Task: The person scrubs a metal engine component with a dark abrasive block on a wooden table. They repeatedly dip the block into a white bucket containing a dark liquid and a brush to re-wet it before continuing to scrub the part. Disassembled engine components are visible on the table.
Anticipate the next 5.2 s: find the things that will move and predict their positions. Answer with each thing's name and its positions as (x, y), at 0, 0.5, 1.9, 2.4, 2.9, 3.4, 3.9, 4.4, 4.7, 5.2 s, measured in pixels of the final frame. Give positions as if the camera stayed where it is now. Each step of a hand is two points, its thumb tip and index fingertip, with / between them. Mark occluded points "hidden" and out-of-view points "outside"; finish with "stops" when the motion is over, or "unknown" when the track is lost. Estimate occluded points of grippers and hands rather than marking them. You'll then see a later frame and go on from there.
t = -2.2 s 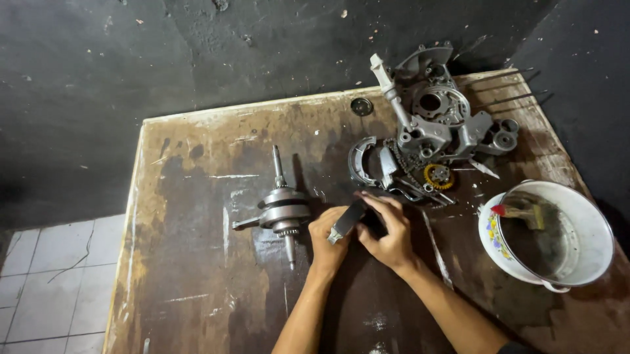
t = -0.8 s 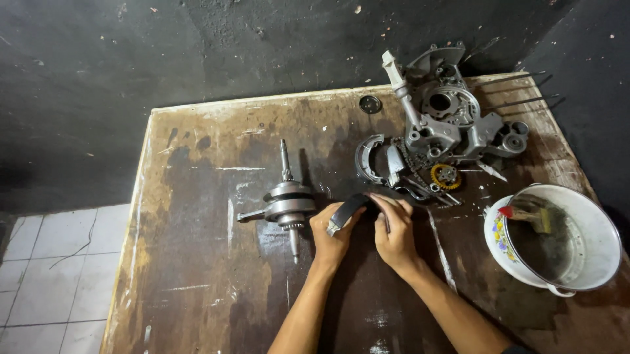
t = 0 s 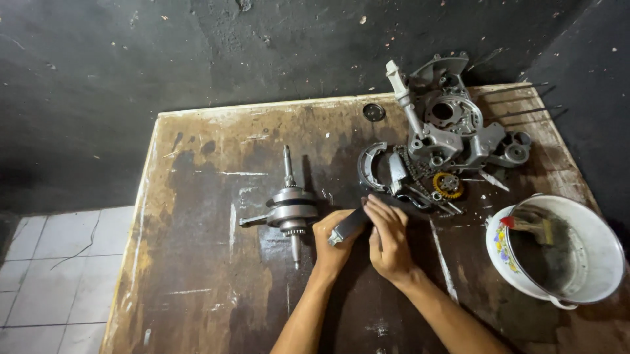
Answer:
dark abrasive sandpaper pad: (370, 211) (365, 212) (357, 228) (349, 232) (364, 230) (354, 233) (384, 225) stops
right hand: (378, 226)/(369, 205) (371, 231)/(360, 212) (354, 243)/(342, 231) (345, 250)/(334, 236) (351, 244)/(350, 223) (342, 253)/(345, 230) (365, 235)/(378, 203) (362, 237)/(380, 205) (365, 233)/(379, 206) (367, 230)/(376, 209)

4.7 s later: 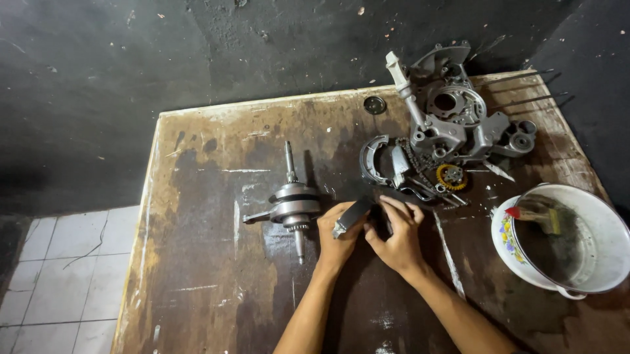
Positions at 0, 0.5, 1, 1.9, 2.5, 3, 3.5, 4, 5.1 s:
dark abrasive sandpaper pad: (382, 218) (382, 219) (383, 215) (374, 209) (357, 219) (361, 207) (369, 200) (375, 205) (383, 213)
right hand: (366, 227)/(380, 199) (369, 224)/(377, 203) (383, 221)/(378, 201) (363, 229)/(369, 194) (348, 245)/(348, 218) (356, 238)/(358, 211) (356, 234)/(366, 197) (365, 230)/(375, 197) (380, 217)/(377, 197)

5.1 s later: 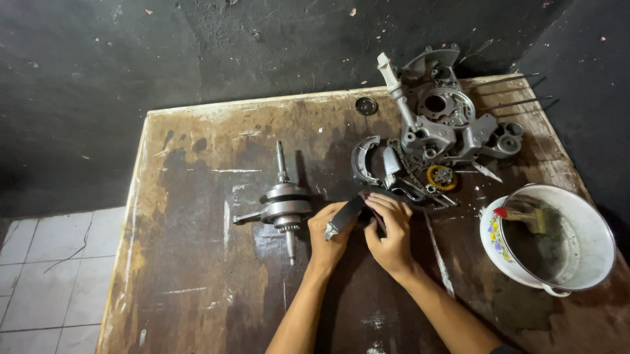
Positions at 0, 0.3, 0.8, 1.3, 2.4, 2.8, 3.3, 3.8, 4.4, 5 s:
dark abrasive sandpaper pad: (375, 214) (374, 210) (380, 215) (379, 217) (365, 200) (353, 207) (349, 209) (345, 225) (354, 225) (357, 207)
left hand: (353, 213)/(354, 206) (355, 212)/(355, 206) (356, 211)/(352, 204) (357, 211)/(351, 205) (350, 219)/(355, 206) (350, 224)/(353, 206) (347, 221)/(351, 213) (350, 219)/(352, 210) (354, 226)/(354, 212) (353, 219)/(355, 205)
right hand: (372, 219)/(369, 199) (377, 218)/(371, 199) (378, 213)/(373, 197) (376, 213)/(371, 198) (360, 226)/(363, 197) (345, 246)/(349, 213) (343, 238)/(349, 212) (332, 249)/(331, 226) (345, 243)/(341, 222) (353, 229)/(357, 205)

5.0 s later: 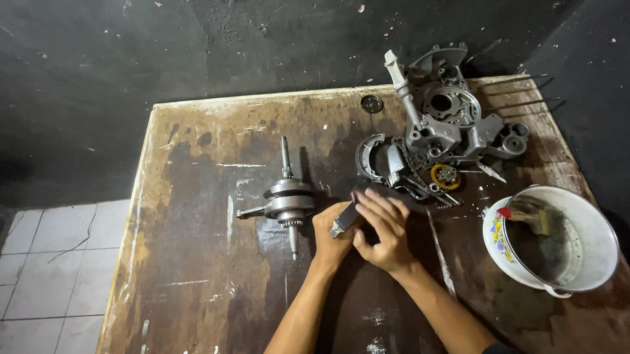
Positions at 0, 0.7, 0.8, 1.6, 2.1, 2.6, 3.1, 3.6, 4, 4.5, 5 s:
dark abrasive sandpaper pad: (359, 205) (355, 210) (362, 197) (369, 207) (373, 208) (377, 219) (379, 216) (562, 229) (563, 237) (565, 247) (566, 257)
right hand: (355, 227)/(360, 203) (354, 232)/(352, 210) (356, 226)/(360, 200) (362, 226)/(369, 201) (361, 224)/(373, 194) (357, 226)/(374, 197) (375, 218)/(374, 197) (557, 225)/(580, 217) (533, 256)/(534, 250) (530, 257)/(523, 235) (562, 260)/(562, 250)

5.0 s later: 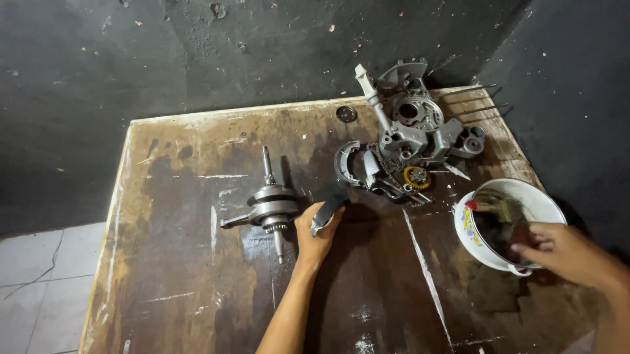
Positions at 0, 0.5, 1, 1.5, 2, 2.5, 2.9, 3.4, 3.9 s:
dark abrasive sandpaper pad: (522, 239) (535, 187) (347, 210) (339, 209) (343, 205) (332, 223) (343, 205) (341, 212) (354, 209)
left hand: (340, 207)/(334, 205) (342, 209)/(336, 205) (339, 215)/(343, 201) (339, 219)/(338, 198) (341, 214)/(337, 197) (339, 217)/(340, 202) (343, 220)/(342, 202) (343, 217)/(342, 201) (340, 214)/(342, 204)
right hand: (519, 242)/(518, 233) (526, 192)/(534, 192) (346, 215)/(338, 198) (336, 236)/(333, 203) (331, 228)/(331, 201) (325, 246)/(323, 220) (331, 231)/(330, 205) (337, 228)/(340, 200) (339, 217)/(351, 193)

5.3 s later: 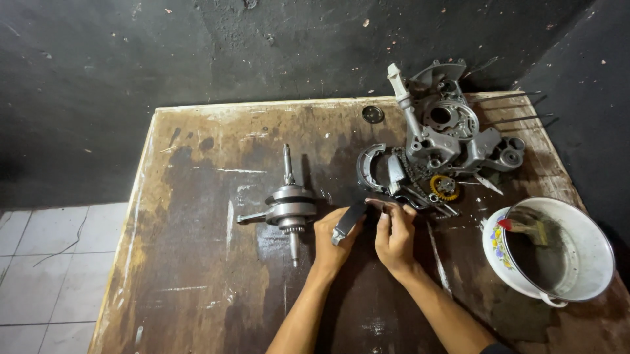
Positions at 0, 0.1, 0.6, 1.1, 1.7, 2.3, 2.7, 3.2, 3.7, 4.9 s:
dark abrasive sandpaper pad: (378, 206) (376, 208) (379, 203) (383, 206) (381, 196) (374, 203) (369, 211) (346, 238) (356, 224) (352, 221)
right hand: (381, 213)/(374, 202) (378, 216)/(373, 204) (382, 210)/(377, 202) (385, 210)/(378, 199) (386, 202)/(384, 210) (379, 206)/(373, 198) (361, 225)/(363, 201) (340, 256)/(341, 227) (345, 247)/(345, 220) (342, 244)/(343, 215)

